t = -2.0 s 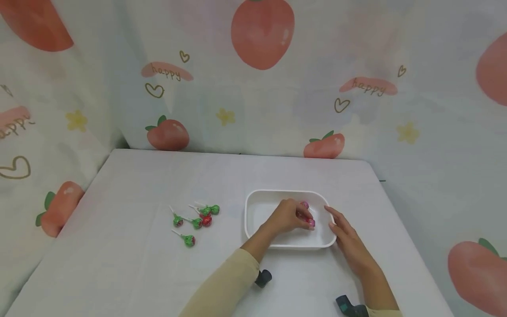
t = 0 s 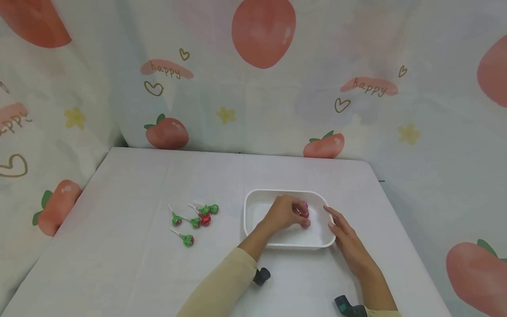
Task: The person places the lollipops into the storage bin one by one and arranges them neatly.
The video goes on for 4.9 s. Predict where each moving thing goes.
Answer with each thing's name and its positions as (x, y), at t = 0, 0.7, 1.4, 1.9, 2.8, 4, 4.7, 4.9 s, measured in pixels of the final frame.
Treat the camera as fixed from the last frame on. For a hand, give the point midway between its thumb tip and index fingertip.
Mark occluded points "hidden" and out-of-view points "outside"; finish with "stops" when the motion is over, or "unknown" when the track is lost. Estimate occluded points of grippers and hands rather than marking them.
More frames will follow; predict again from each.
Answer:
left hand: (316, 217) (302, 210) (272, 202) (244, 199) (216, 204) (222, 208) (226, 209) (226, 208)

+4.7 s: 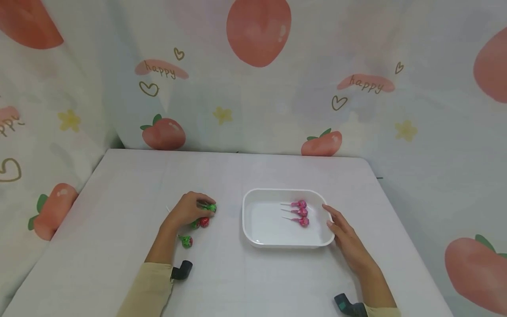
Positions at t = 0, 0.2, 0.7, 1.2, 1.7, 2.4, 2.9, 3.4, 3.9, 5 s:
green lollipop: (212, 208) (212, 207) (217, 198) (225, 192) (238, 191) (257, 195) (270, 203) (282, 214) (292, 221) (306, 230)
left hand: (224, 209) (224, 208) (229, 198) (238, 193) (250, 193) (269, 198) (282, 205) (293, 214) (303, 222) (317, 230)

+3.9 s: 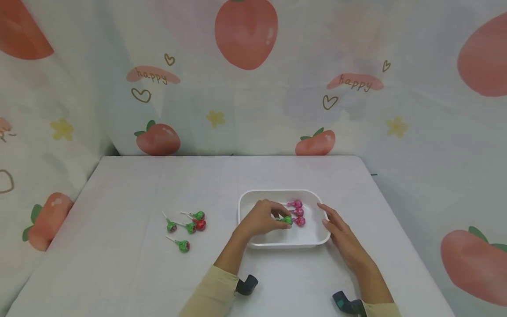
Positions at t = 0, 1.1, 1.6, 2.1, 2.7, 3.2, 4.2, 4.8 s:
green lollipop: (288, 220) (302, 229) (305, 228) (306, 228) (304, 229) stops
left hand: (299, 221) (313, 229) (317, 229) (317, 229) (315, 229) (314, 228) (312, 227) (312, 223)

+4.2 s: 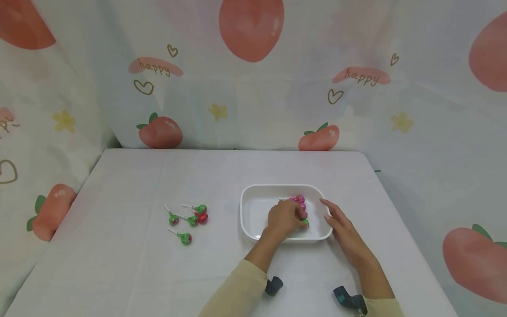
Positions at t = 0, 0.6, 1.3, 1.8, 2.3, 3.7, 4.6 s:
left hand: (314, 223) (314, 219) (305, 216) (289, 219) (258, 221) (196, 232) (194, 238)

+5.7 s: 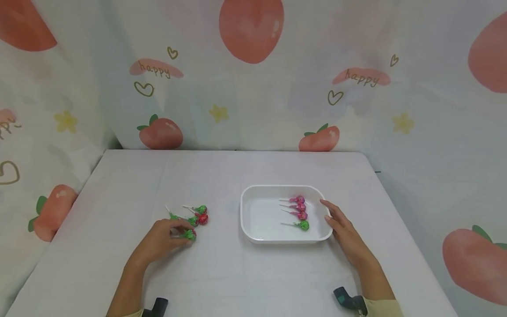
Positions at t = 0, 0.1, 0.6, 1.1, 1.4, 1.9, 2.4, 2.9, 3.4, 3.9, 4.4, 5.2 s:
green and red lollipop: (190, 234) (191, 233) (203, 225) (215, 218) (222, 215) (235, 211) (248, 212) (267, 215) (279, 217) (296, 221) (306, 223) (311, 227)
left hand: (202, 236) (204, 234) (214, 226) (226, 219) (234, 217) (247, 212) (259, 213) (278, 217) (290, 219) (308, 223) (316, 224) (321, 227)

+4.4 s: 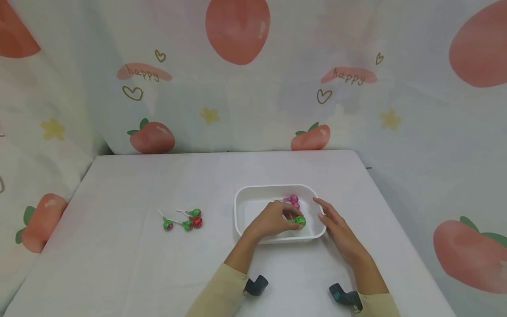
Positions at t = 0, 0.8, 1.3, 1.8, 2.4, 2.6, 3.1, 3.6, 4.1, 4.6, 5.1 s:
green and red lollipop: (299, 221) (305, 225) (303, 232) stops
left hand: (310, 221) (315, 225) (314, 226) (312, 223) (293, 214) (287, 213) (278, 211) (262, 209) (241, 207) (210, 208) (193, 214)

